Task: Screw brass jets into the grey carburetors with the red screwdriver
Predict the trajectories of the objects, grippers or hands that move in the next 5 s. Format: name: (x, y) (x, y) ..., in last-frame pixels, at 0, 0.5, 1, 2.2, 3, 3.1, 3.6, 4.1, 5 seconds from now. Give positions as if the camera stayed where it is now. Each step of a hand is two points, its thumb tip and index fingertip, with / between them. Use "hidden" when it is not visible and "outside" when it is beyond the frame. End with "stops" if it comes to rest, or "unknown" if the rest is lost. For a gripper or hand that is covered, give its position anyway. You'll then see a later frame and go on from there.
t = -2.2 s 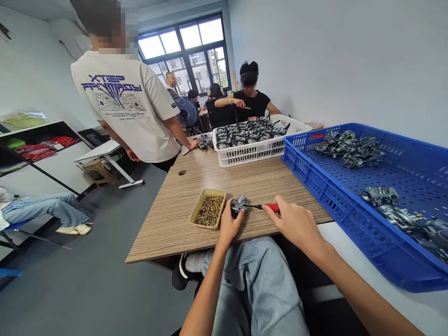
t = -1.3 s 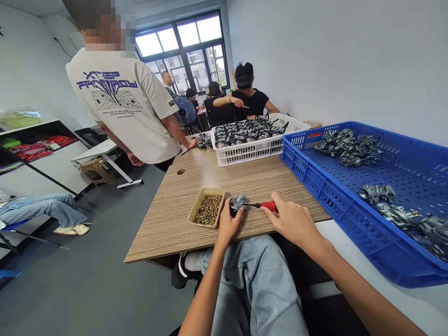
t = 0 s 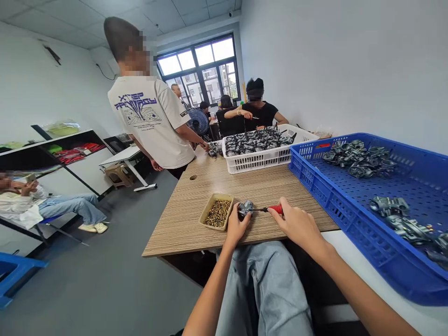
red-handled screwdriver: (274, 209) (268, 211) (291, 208) outside outside outside (347, 230) (276, 208) (275, 210)
right hand: (272, 209)/(279, 210) (271, 216)/(270, 209) (287, 212)/(290, 214) outside outside unknown

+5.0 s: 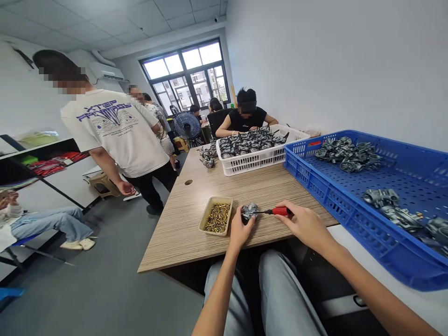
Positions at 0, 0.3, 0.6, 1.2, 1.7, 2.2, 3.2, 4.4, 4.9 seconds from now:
right hand: (277, 215)/(277, 211) (280, 216)/(277, 212) (282, 218)/(276, 214) (281, 218)/(277, 215) (281, 218)/(278, 215) (279, 218)/(279, 215) (275, 217)/(282, 216) (289, 211)/(279, 203) (289, 217)/(272, 209)

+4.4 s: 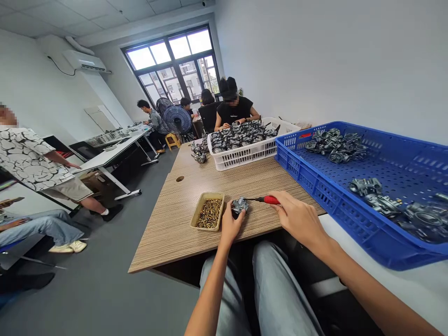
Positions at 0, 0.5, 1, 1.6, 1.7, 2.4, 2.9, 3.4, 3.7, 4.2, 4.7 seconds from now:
right hand: (278, 204)/(268, 197) (278, 210)/(262, 203) (277, 210)/(261, 204) (276, 210)/(261, 203) (277, 210)/(261, 202) (276, 210)/(261, 203) (276, 210)/(261, 203) (278, 211)/(262, 204) (278, 210)/(263, 204) (274, 209)/(267, 205) (269, 209)/(276, 210)

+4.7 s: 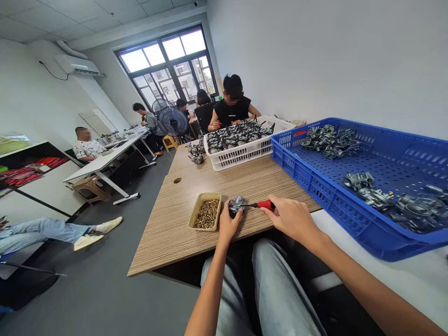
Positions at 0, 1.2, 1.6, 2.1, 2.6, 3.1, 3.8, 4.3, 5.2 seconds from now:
right hand: (265, 207)/(271, 207) (268, 201)/(269, 201) (273, 203)/(261, 199) (271, 204)/(259, 200) (271, 204)/(260, 200) (271, 205)/(263, 202) (265, 207)/(273, 209) (262, 205)/(273, 214) (272, 202)/(259, 200)

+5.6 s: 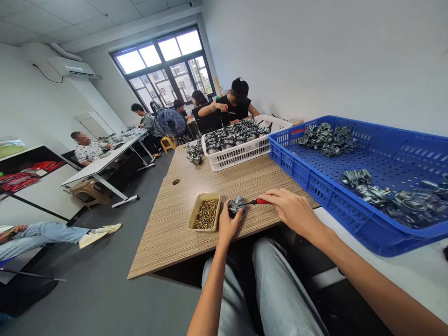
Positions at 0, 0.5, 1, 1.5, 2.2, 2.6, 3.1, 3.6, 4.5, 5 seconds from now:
right hand: (276, 202)/(258, 200) (275, 203)/(258, 200) (276, 204)/(256, 204) (274, 206)/(254, 208) stops

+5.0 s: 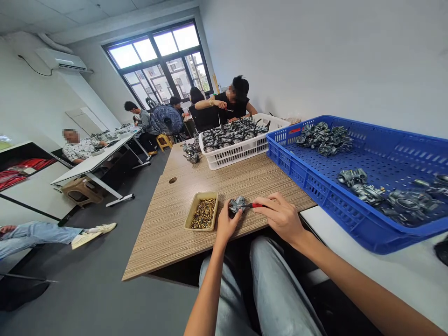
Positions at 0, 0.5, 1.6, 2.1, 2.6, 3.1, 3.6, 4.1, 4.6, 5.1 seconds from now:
right hand: (267, 206)/(252, 210) (269, 208)/(251, 204) (274, 214)/(249, 211) (275, 217)/(249, 210) (275, 216)/(250, 210) (267, 210)/(254, 209) (256, 208)/(261, 210) (257, 206)/(263, 207) (267, 200)/(260, 198) (267, 204)/(255, 201)

